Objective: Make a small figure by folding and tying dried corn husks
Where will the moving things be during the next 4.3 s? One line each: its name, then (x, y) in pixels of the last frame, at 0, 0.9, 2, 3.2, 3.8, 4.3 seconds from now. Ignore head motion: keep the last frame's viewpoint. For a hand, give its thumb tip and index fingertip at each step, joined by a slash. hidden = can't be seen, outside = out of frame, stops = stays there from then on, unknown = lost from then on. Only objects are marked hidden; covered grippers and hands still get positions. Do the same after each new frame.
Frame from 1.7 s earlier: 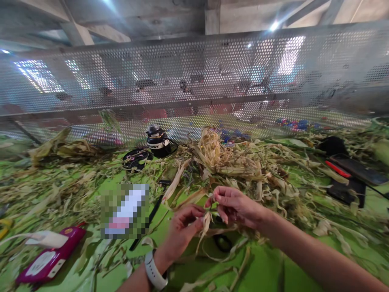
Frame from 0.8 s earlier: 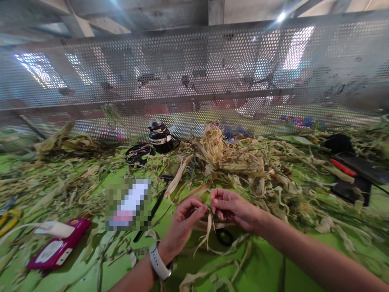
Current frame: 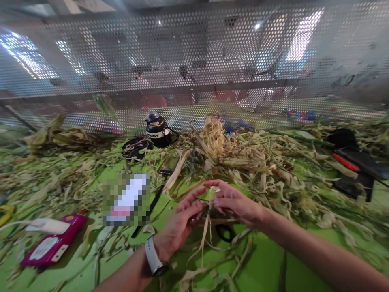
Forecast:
left hand: (206, 203)/(204, 190) (204, 206)/(202, 196) (204, 202)/(204, 205) (212, 218)/(209, 225) (208, 208)/(208, 212) (206, 206)/(204, 210)
right hand: (212, 204)/(204, 187) (218, 198)/(212, 197) (209, 194)/(215, 198) (207, 199)/(214, 204) (208, 212)/(207, 214) (211, 223)/(206, 224)

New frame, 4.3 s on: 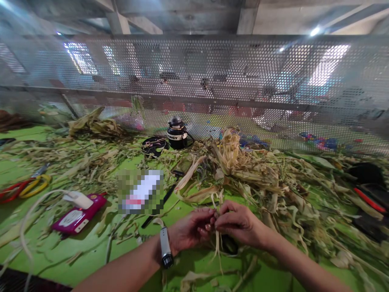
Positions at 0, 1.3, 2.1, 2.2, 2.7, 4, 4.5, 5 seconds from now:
knotted corn husk figure: (216, 221) (212, 200) (212, 195) (212, 196) (215, 212) (190, 175) (191, 171) (193, 172)
black-handled scissors: (227, 241) (227, 241) (227, 241) (227, 241) (227, 241) (227, 241) (227, 241) (218, 218)
long flat corn husk strip: (209, 228) (209, 228) (209, 228) (209, 228) (209, 228) (209, 228) (212, 229) (216, 241)
left hand: (216, 213)/(213, 216) (217, 216)/(208, 212) (203, 195)/(196, 199) (202, 196)/(196, 199) (216, 210)/(209, 216) (198, 186)/(198, 186) (188, 179)/(193, 180) (194, 182)/(194, 181)
right hand: (219, 230)/(214, 230) (218, 217)/(220, 212) (232, 192)/(236, 198) (233, 191)/(236, 195) (232, 194)/(240, 202) (217, 170)/(219, 171) (232, 224)/(234, 226) (234, 218)/(230, 216)

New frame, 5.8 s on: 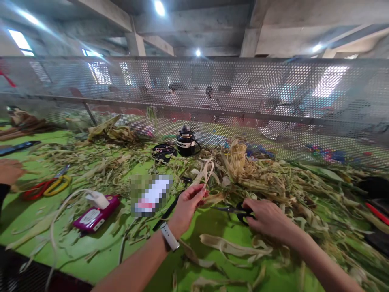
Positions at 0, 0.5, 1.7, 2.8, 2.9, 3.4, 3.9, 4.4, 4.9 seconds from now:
knotted corn husk figure: (205, 177) (211, 179) (213, 181) (211, 181) (212, 181) (209, 180) (209, 180) (212, 181) (206, 179)
black-handled scissors: (236, 211) (233, 205) (236, 204) (227, 206) (227, 207) (231, 204) (232, 207) (232, 207) (230, 204)
left hand: (207, 191)/(206, 186) (212, 196)/(211, 192) (212, 197)/(209, 193) (209, 197)/(206, 194) (210, 198)/(207, 196) (207, 194)/(204, 192) (209, 194)/(208, 193) (210, 197)/(210, 196) (203, 193)/(201, 190)
right hand: (250, 216)/(246, 212) (239, 214)/(242, 206) (238, 216)/(244, 214) (231, 218)/(234, 213) (231, 218)/(234, 212) (235, 215)/(238, 214) (237, 216)/(241, 212) (237, 216)/(241, 214) (237, 216)/(238, 209)

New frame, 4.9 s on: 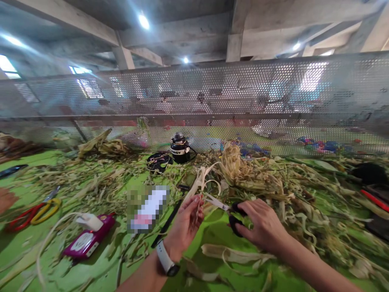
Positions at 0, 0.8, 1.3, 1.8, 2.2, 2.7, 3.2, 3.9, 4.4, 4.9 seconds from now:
knotted corn husk figure: (202, 185) (208, 189) (211, 189) (211, 190) (208, 190) (201, 183) (222, 203) (242, 208) (235, 204) (235, 211)
black-handled scissors: (229, 209) (229, 210) (229, 211) (229, 212) (231, 210) (234, 228) (231, 240) stops
left hand: (200, 200)/(198, 198) (204, 205)/(202, 203) (206, 208)/(205, 206) (206, 208)/(204, 206) (203, 206)/(202, 203) (198, 201)/(198, 191) (218, 218)/(217, 212) (224, 228)/(223, 225) (217, 220)/(217, 217) (222, 216)/(222, 216)
right hand: (237, 220)/(238, 213) (235, 221)/(238, 212) (235, 221)/(237, 214) (234, 221)/(236, 214) (236, 218)/(238, 216) (242, 240)/(237, 230) (234, 222)/(235, 226) (257, 189)/(262, 200) (277, 176)/(278, 184) (255, 221)/(246, 201)

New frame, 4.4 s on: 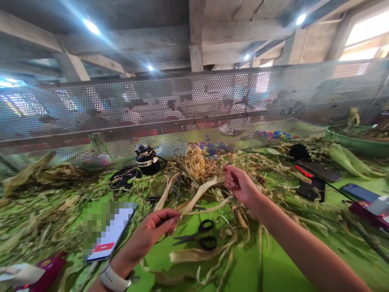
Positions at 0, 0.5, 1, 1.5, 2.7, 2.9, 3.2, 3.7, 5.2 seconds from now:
knotted corn husk figure: (194, 200) (194, 207) (196, 186) (216, 167) (193, 186) (189, 189) (190, 193) (193, 192) (209, 208)
left hand: (178, 220)/(181, 218) (180, 216)/(183, 215) (168, 179)/(175, 179) (204, 205)/(203, 209) (198, 186)/(200, 190) (196, 191)/(199, 190) (197, 194)/(201, 192) (186, 187)/(186, 192) (204, 209)/(208, 204)
right hand: (225, 167)/(229, 174) (206, 211)/(201, 195) (204, 191)/(211, 202) (218, 173)/(218, 182) (206, 200)/(206, 200) (198, 205)/(198, 205) (198, 197)/(204, 205) (204, 196)/(207, 201) (208, 192)/(210, 198)

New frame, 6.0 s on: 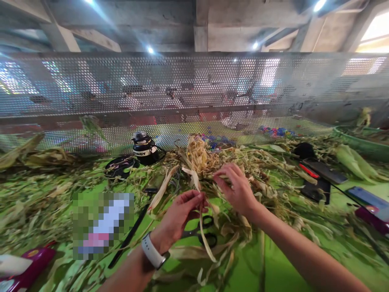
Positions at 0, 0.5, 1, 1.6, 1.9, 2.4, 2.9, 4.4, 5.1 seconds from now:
knotted corn husk figure: (199, 195) (197, 186) (193, 191) (191, 192) (193, 191) (202, 187) (204, 186) stops
left hand: (207, 196)/(204, 201) (202, 192)/(200, 198) (198, 189)/(196, 188) (194, 186)/(194, 186) (198, 188)/(198, 191) (204, 194)/(203, 198) (207, 198)/(205, 199) (208, 199)/(209, 193) (207, 198)/(206, 193)
right hand: (212, 180)/(211, 181) (209, 187)/(213, 195) (209, 188)/(208, 190) (201, 214)/(193, 204) (199, 224)/(191, 223) (213, 187)/(208, 188) (212, 189)/(207, 191) (210, 188)/(207, 191) (212, 189)/(209, 188)

